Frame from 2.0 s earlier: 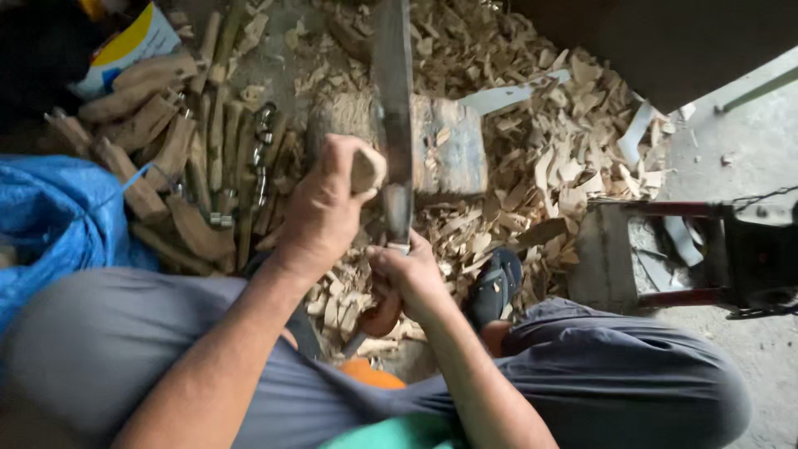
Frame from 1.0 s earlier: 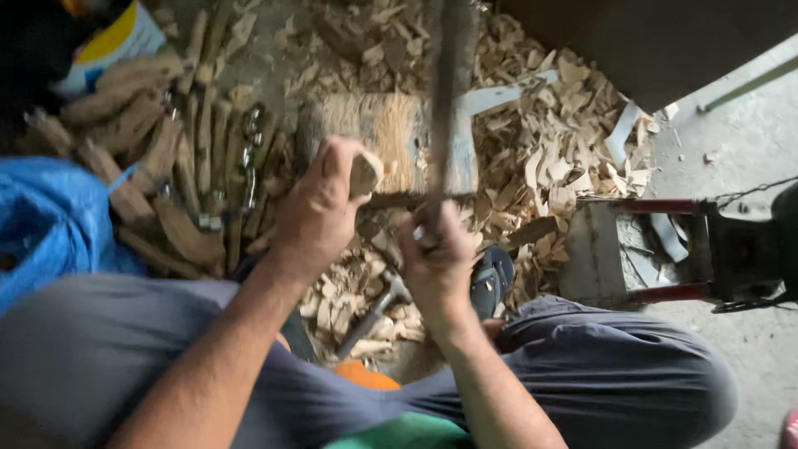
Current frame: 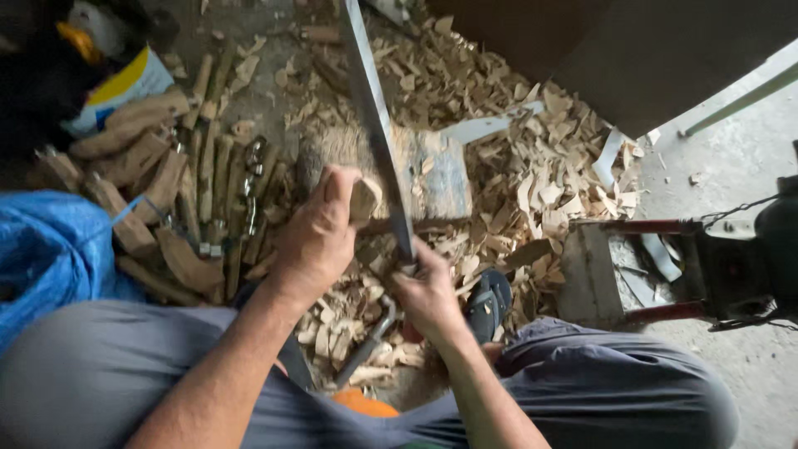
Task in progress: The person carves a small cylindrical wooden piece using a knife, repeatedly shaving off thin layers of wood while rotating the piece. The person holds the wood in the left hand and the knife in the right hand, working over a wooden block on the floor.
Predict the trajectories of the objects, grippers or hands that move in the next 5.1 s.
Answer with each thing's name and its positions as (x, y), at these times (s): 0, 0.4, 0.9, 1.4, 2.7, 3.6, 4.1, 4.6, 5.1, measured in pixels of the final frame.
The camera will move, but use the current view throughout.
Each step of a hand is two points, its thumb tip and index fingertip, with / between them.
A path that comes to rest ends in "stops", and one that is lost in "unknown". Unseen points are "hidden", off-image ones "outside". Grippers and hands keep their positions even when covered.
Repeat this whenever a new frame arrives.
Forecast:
curved wooden handle with metal ferrule: (364, 200) (363, 199) (362, 198) (366, 193) (343, 198) (323, 211) (313, 219) (321, 209) (338, 189)
machete with reddish handle: (384, 143) (381, 159) (360, 155) (376, 169) (426, 164) (376, 184) (373, 186) (374, 187) (383, 148)
left hand: (359, 212)/(364, 179) (360, 217)/(355, 184) (359, 208)/(358, 175) (351, 206)/(359, 171) (312, 202)/(314, 170) (296, 189)/(319, 158) (296, 184)/(316, 163) (307, 177)/(314, 151) (361, 198)/(324, 162)
right hand: (394, 266)/(385, 248) (384, 264)/(385, 252) (384, 267)/(379, 248) (387, 253)/(390, 241) (395, 258)/(398, 250) (375, 270)/(384, 247) (374, 275)/(372, 261) (370, 276)/(370, 261) (380, 272)/(388, 272)

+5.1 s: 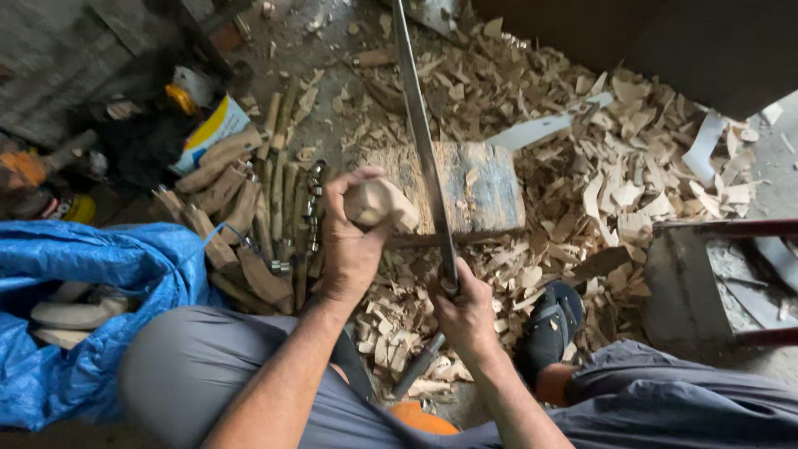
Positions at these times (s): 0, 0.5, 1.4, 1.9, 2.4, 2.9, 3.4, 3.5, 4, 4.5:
curved wooden handle with metal ferrule: (380, 205) (389, 208) (380, 213) (379, 223) (385, 209) (371, 214) (371, 198) (372, 196) (357, 198) (332, 219)
machete with reddish handle: (428, 162) (419, 161) (405, 174) (409, 193) (415, 178) (447, 184) (440, 188) (440, 187) (442, 190) (442, 193)
left hand: (404, 211)/(366, 182) (401, 220)/(380, 179) (395, 226)/(375, 196) (388, 229)/(374, 198) (394, 234)/(377, 205) (382, 239)/(357, 207) (338, 195)/(336, 177) (338, 196)/(339, 179) (318, 185)/(333, 179) (291, 189)/(325, 184)
right hand: (431, 279)/(438, 280) (438, 275)/(440, 269) (432, 279)/(434, 268) (433, 287)/(433, 276) (439, 280)/(438, 270) (451, 284)/(442, 268) (437, 272)/(437, 259) (436, 272)/(435, 262) (438, 274)/(440, 274) (439, 281)/(442, 263)

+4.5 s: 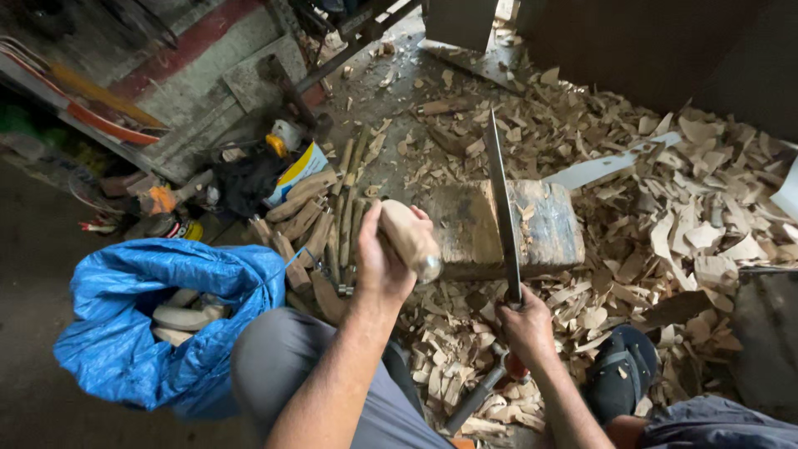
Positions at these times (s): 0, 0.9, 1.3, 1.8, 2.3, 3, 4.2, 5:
curved wooden handle with metal ferrule: (408, 237) (414, 247) (423, 247) (448, 212) (453, 213) (457, 206) (448, 226) (448, 221)
machete with reddish handle: (506, 222) (507, 223) (510, 223) (515, 223) (502, 189) (525, 178) (473, 197) (484, 178)
left hand: (375, 207)/(404, 205) (401, 200)/(453, 212) (398, 199)/(444, 204) (454, 218)/(420, 190) (465, 223)/(439, 199) (470, 225)/(453, 197) (466, 230)/(449, 207) (466, 226)/(452, 203)
right hand: (500, 307)/(503, 290) (501, 308)/(502, 298) (501, 306)/(503, 298) (503, 307)/(510, 295) (511, 305)/(516, 304) (520, 285)/(527, 286) (492, 301)/(490, 284) (505, 285)/(503, 277)

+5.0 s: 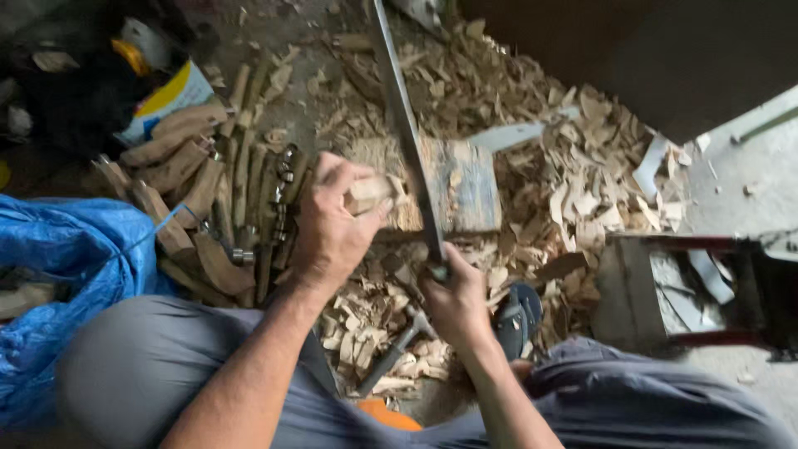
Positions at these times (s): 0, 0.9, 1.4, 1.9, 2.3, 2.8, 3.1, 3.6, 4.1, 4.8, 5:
curved wooden handle with metal ferrule: (372, 192) (369, 187) (373, 189) (354, 204) (365, 206) (379, 205) (380, 209) (373, 210) (373, 223) (387, 223) (382, 205)
machete with reddish handle: (409, 143) (396, 150) (400, 152) (433, 145) (431, 177) (430, 181) (433, 184) (436, 184) (381, 170) (390, 166) (410, 159)
left hand: (391, 198)/(377, 172) (389, 207)/(371, 183) (387, 208)/(372, 181) (346, 233)/(335, 195) (344, 239)/(342, 200) (374, 249)/(374, 205) (378, 249)/(369, 208) (370, 238)/(359, 199) (361, 234)/(364, 218) (368, 233)/(374, 219) (365, 222)/(369, 206)
right hand: (426, 260)/(425, 252) (418, 257)/(416, 251) (424, 255)/(424, 243) (433, 261)/(435, 256) (425, 266)/(426, 251) (419, 264)/(424, 251) (423, 270)/(427, 257) (425, 267)/(428, 259) (410, 286)/(411, 270) (417, 289)/(416, 270) (413, 296)/(409, 271)

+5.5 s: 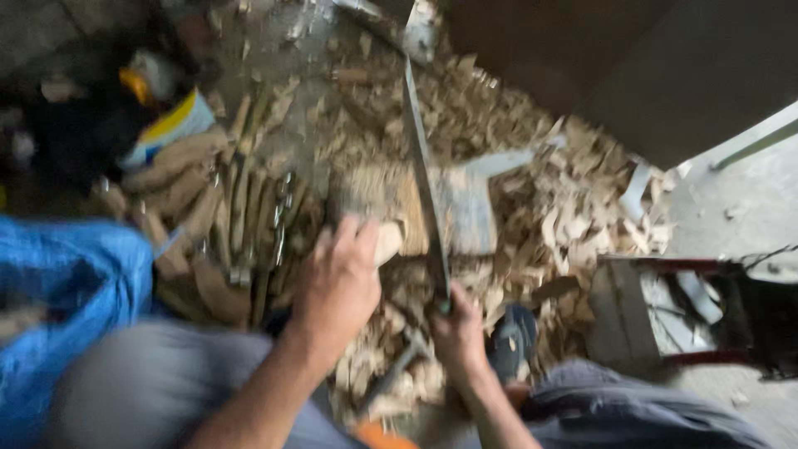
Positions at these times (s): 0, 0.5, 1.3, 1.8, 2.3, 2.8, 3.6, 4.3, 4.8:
curved wooden handle with metal ferrule: (385, 241) (381, 214) (379, 228) (380, 228) (380, 236) (383, 235) (379, 213) (390, 242) (380, 239)
machete with reddish handle: (426, 200) (397, 157) (382, 167) (389, 169) (387, 178) (417, 172) (416, 166) (411, 194) (409, 192)
left hand: (359, 246)/(368, 222) (357, 240)/(370, 212) (355, 251)/(366, 226) (357, 245)/(361, 217) (354, 246)/(361, 220) (356, 252)/(361, 225) (347, 247)/(356, 208) (389, 275)/(386, 230) (389, 279)/(385, 228)
right hand: (434, 281)/(430, 257) (414, 279)/(411, 263) (421, 274)/(423, 269) (411, 283)/(409, 266) (411, 289)/(411, 271) (416, 275)/(420, 274) (420, 279)/(417, 261) (410, 288)/(408, 265) (403, 285)/(402, 267)

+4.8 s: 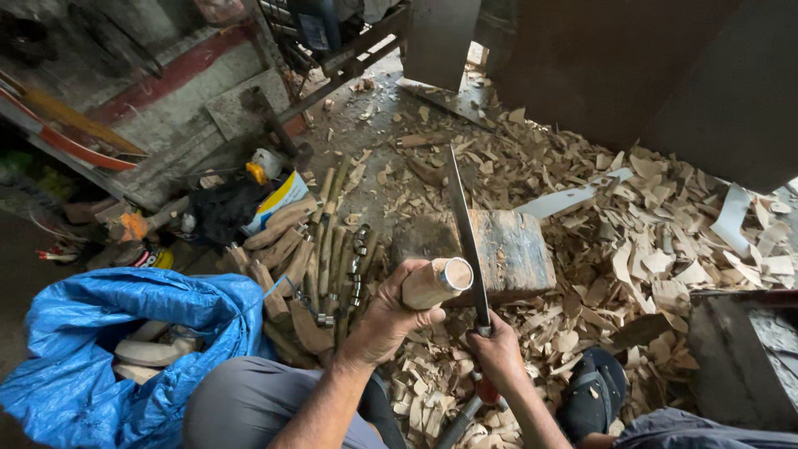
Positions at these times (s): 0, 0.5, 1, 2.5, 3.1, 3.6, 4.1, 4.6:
curved wooden handle with metal ferrule: (434, 282) (423, 258) (421, 271) (431, 286) (432, 286) (429, 279) (422, 278) (423, 290)
machete with reddish handle: (468, 249) (470, 254) (474, 252) (468, 253) (448, 248) (468, 219) (446, 213) (448, 239)
left hand: (444, 315)/(438, 273) (431, 299)/(427, 267) (431, 293)/(408, 251) (441, 302)/(427, 264) (441, 303)/(430, 259) (432, 301)/(419, 257) (431, 297)/(419, 250) (432, 301)/(418, 260)
right hand: (469, 335)/(467, 319) (467, 336)/(465, 318) (473, 335)/(475, 323) (467, 342)/(470, 336) (470, 335)/(469, 323) (469, 328)/(472, 331) (461, 319)/(465, 310) (453, 345)/(454, 328)

